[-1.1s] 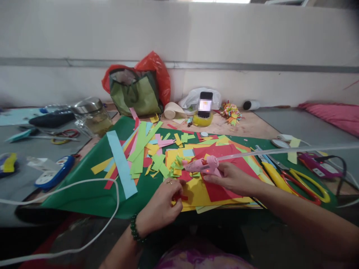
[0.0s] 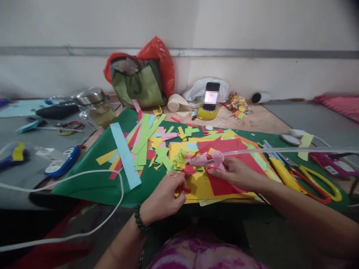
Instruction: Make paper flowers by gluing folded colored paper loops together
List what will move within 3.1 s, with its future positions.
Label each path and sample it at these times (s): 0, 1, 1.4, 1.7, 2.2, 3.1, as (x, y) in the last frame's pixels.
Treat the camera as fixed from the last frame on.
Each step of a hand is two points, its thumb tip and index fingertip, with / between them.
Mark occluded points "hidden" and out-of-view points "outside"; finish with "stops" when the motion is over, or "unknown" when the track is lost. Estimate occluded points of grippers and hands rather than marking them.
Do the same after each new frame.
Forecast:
pink hot glue gun: (209, 159) (203, 161) (203, 162) (202, 160) (203, 163) (222, 148)
small folded red paper strip: (183, 190) (183, 190) (183, 190) (183, 190) (182, 189) (171, 175)
left hand: (179, 193)/(182, 194) (180, 193)/(182, 194) (181, 192)/(181, 194) (180, 192)/(181, 193) (180, 192)/(181, 193) (175, 175)/(179, 175)
right hand: (205, 170)/(214, 176) (200, 171)/(207, 175) (199, 172)/(211, 177) (199, 171)/(212, 176) (200, 174)/(214, 179) (216, 158)/(222, 165)

